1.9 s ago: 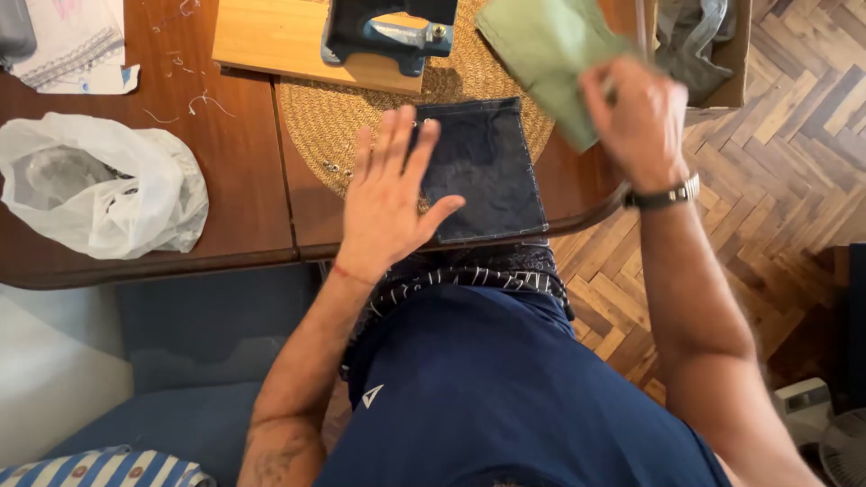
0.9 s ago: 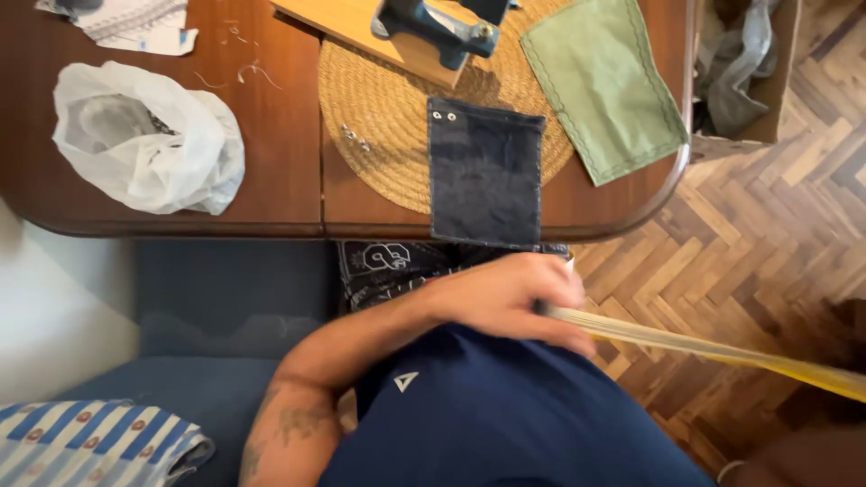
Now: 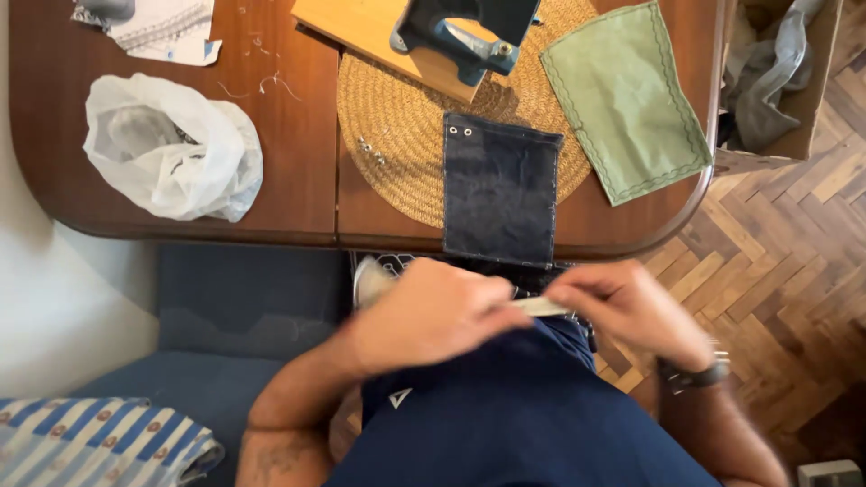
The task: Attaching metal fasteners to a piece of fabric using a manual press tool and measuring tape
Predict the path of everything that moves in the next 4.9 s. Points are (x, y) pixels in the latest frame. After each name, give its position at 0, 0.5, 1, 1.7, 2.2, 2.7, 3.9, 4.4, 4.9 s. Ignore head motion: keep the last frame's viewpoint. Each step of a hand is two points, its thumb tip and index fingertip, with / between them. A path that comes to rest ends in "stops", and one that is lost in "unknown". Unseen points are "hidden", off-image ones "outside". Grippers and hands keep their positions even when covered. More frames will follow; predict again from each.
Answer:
yellow and white measuring tape: (539, 306) (523, 234) (492, 153) (487, 135) (487, 136) (490, 135) (496, 136) (506, 138) (516, 145)
left hand: (525, 319)/(490, 311) (527, 238)/(518, 236) (498, 192)/(484, 188) (509, 187)/(480, 140) (508, 192)/(485, 142) (510, 192)/(485, 141) (505, 194)/(483, 140) (508, 193)/(493, 136) (507, 198)/(493, 140)
right hand: (552, 295)/(545, 303) (533, 249)/(504, 216) (511, 156)/(509, 158) (500, 139)/(505, 145) (500, 137)/(507, 143) (501, 134)/(512, 138) (505, 139)/(514, 129) (531, 146)/(533, 146) (528, 152)/(551, 141)

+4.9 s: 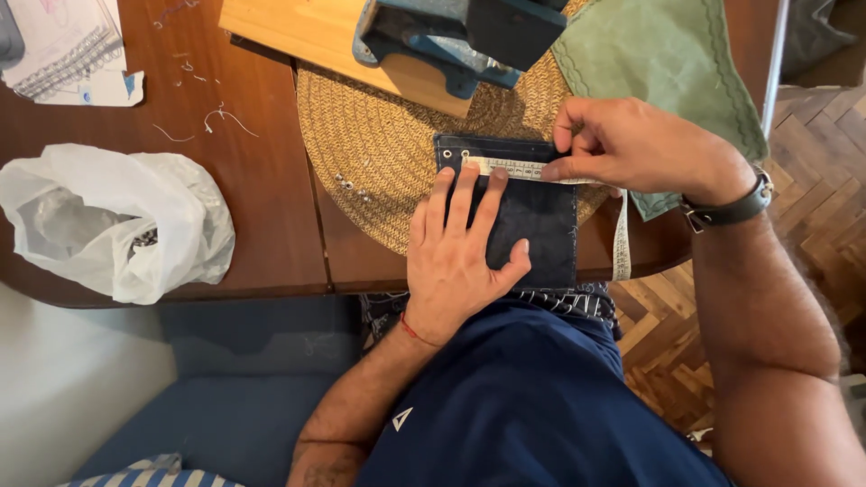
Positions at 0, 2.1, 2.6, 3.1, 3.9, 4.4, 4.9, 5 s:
yellow and white measuring tape: (528, 170) (540, 172) (541, 173) (541, 175) (504, 166) (497, 165) stops
left hand: (522, 238)/(501, 173) (522, 238)/(500, 172) (522, 239)/(500, 174) (521, 240)/(498, 174) (521, 238)/(497, 174) (522, 237)/(498, 173) (490, 193)/(456, 153) (473, 166)/(426, 125)

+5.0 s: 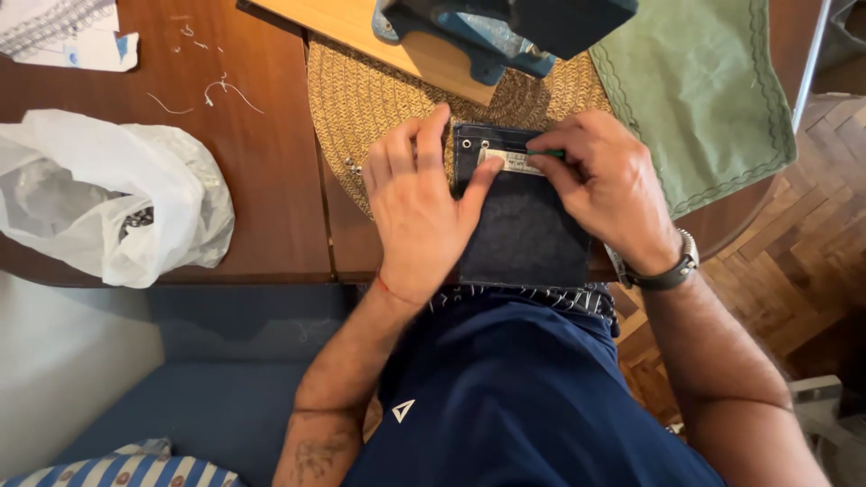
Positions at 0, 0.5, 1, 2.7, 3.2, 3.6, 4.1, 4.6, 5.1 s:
dark denim fabric piece: (521, 210) (529, 218) (531, 213) (509, 236) (499, 274) (481, 250) (482, 233) (503, 249) (507, 248)
yellow and white measuring tape: (517, 162) (513, 165) (514, 160) (767, 232) (632, 112) (507, 2) outside outside outside
small green seam ripper: (553, 153) (560, 157) (564, 153) hidden hidden hidden hidden outside outside
left hand: (495, 159)/(448, 112) (503, 160)/(466, 116) (513, 155)/(469, 120) (470, 175)/(433, 149) (479, 203)/(460, 178) (477, 207)/(468, 189) (472, 208)/(461, 190) (482, 201)/(470, 184) (486, 200)/(474, 183)
right hand: (534, 153)/(533, 143) (532, 153)/(534, 141) (534, 152)/(540, 142) (849, 240)/(833, 207) unknown

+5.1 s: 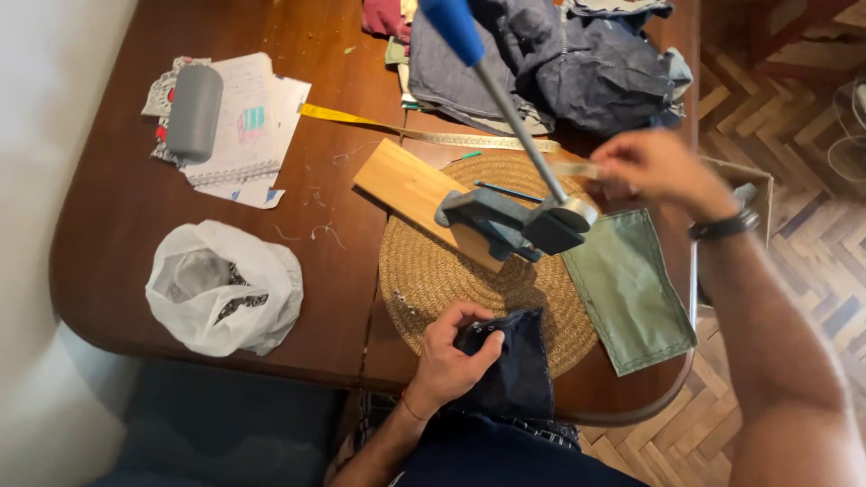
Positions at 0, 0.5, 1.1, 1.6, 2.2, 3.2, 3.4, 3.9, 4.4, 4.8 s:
dark denim fabric piece: (514, 365) (502, 368) (509, 367) (514, 401) (498, 383) (529, 415) (532, 415) (538, 421) (533, 425) (530, 423)
yellow and white measuring tape: (487, 141) (362, 102) (402, 207) stops
left hand: (499, 332)/(491, 320) (488, 333)/(482, 321) (491, 335)/(479, 316) (510, 365)/(489, 326) (399, 316)/(410, 308) (533, 394)/(526, 381) (530, 391)/(525, 377) (530, 398)/(520, 379) (527, 401)/(512, 386) (528, 397)/(515, 371)
right hand: (602, 157)/(602, 156) outside (605, 256)/(560, 196) (522, 369)/(517, 336) (530, 333)/(525, 336) (541, 355)/(529, 363) (541, 363)/(529, 368) (536, 378)/(529, 384) (534, 389)/(528, 396) (530, 391)/(520, 386)

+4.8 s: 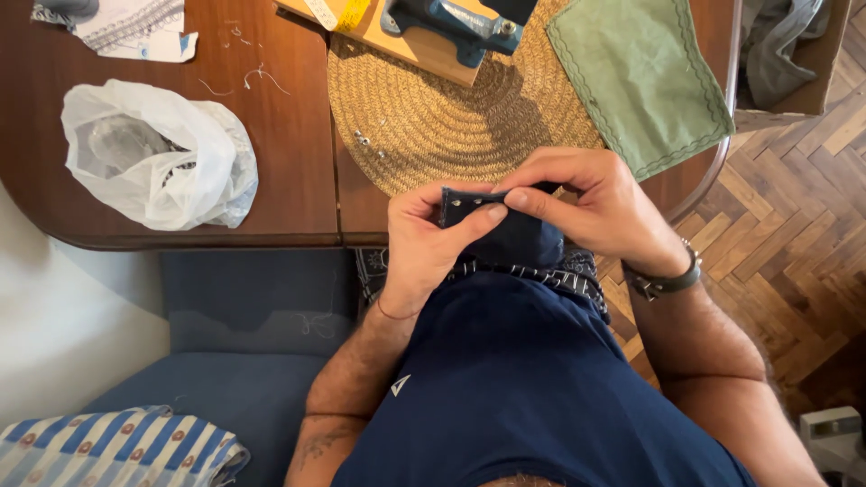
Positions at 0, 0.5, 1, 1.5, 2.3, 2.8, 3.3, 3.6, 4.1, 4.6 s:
dark denim fabric piece: (511, 235) (484, 242) (500, 257) (516, 193) (521, 197) (529, 182) (524, 190) (554, 131) (530, 111) (519, 112)
left hand: (509, 210)/(493, 186) (514, 238)/(499, 219) (511, 280)/(518, 255) (501, 236)/(500, 227) (486, 250)/(505, 221) (514, 259)/(527, 207) (512, 152)/(500, 149) (521, 109)/(503, 111) (499, 102)/(479, 107) (494, 107)/(475, 109)
right hand: (504, 197)/(493, 194) (538, 248)/(514, 238) (531, 269)/(529, 267) (571, 222)/(570, 215) (524, 216)/(531, 219) (532, 210)/(541, 202) (545, 136)/(530, 138) (543, 57)/(526, 64) (534, 20)/(519, 5) (530, 21)/(514, 7)

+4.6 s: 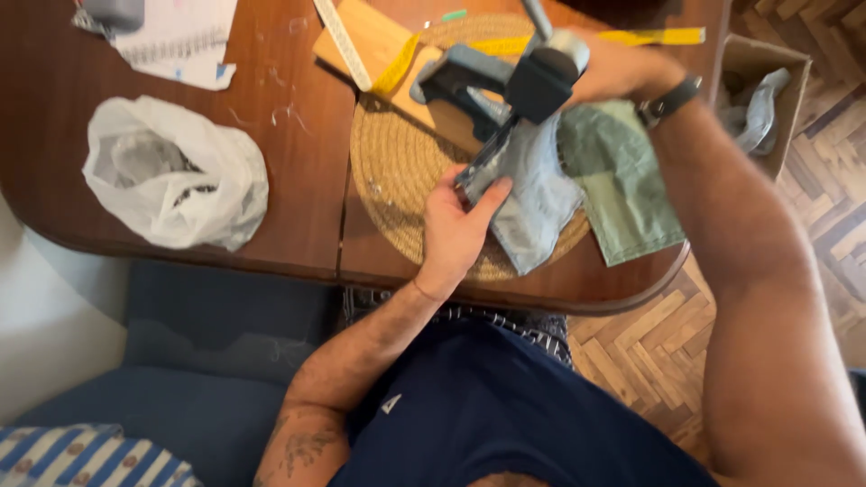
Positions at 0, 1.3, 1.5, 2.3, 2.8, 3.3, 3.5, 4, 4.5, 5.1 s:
dark denim fabric piece: (526, 189) (529, 199) (534, 194) (534, 210) (530, 213) stops
manual lever press on wooden base: (484, 88) (484, 88) (484, 88) (502, 108) (507, 109) (497, 114) (509, 118) (512, 114) (519, 113) (522, 121)
left hand: (505, 182)/(488, 180) (529, 127)/(518, 124) (529, 123)/(517, 112) (536, 150)/(519, 139) (537, 151)/(512, 152) (543, 173)/(507, 157) (551, 189)/(479, 170) (531, 137)/(512, 125) (540, 140)/(519, 129) (537, 139)/(489, 134)
right hand: (545, 114)/(532, 98) (566, 113)/(562, 43) outside outside outside outside outside outside outside outside

